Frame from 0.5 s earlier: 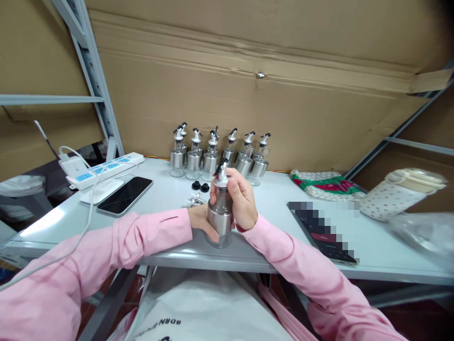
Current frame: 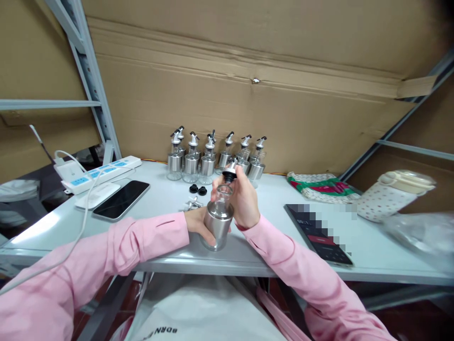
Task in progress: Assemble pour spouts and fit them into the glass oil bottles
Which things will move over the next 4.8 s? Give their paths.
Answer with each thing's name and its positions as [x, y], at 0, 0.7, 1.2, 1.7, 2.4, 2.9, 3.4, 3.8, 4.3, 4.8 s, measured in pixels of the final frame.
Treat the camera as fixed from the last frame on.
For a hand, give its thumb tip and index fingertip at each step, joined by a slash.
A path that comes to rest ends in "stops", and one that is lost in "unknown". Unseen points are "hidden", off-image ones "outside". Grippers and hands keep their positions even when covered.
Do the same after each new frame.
glass oil bottle with steel sleeve: [218, 220] [237, 161] [224, 167] stops
silver pour spout: [230, 170] [245, 127] [226, 141] [209, 198] [208, 206] [209, 209] [213, 210] [214, 206] [215, 207] [210, 211]
black spout lever cap: [231, 161] [247, 119] [225, 136] [205, 191] [214, 197] [214, 198] [217, 200] [218, 197] [218, 200] [217, 203]
left hand: [217, 250]/[229, 230] [221, 237]/[232, 217] [224, 233]/[228, 221] [223, 206]/[222, 213] [218, 221]/[208, 218] [223, 226]/[207, 225] [229, 226]/[210, 224] [227, 222]/[207, 223] [228, 221]/[208, 224] [222, 230]/[218, 223]
right hand: [238, 163]/[224, 174] [240, 127]/[243, 123] [223, 141]/[224, 136] [212, 192]/[210, 196] [209, 211]/[217, 205] [210, 208]/[210, 196] [211, 208]/[216, 199] [214, 199]/[219, 199] [216, 198]/[217, 200] [211, 212]/[214, 200]

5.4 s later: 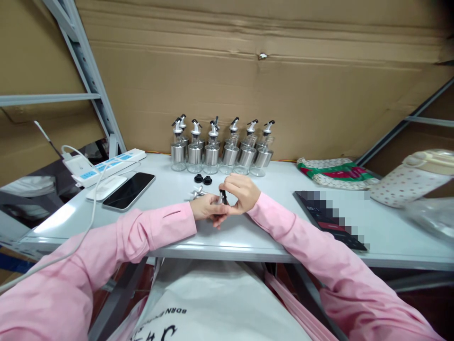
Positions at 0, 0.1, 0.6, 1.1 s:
black spout lever cap: [223, 195] [223, 194] [235, 176] [237, 175]
left hand: [231, 209]/[225, 213] [234, 212]/[223, 215] [238, 217]/[226, 212] [238, 219]/[228, 215]
right hand: [219, 206]/[220, 194] [219, 204]/[218, 193] [237, 170]/[235, 181] [242, 174]/[238, 175]

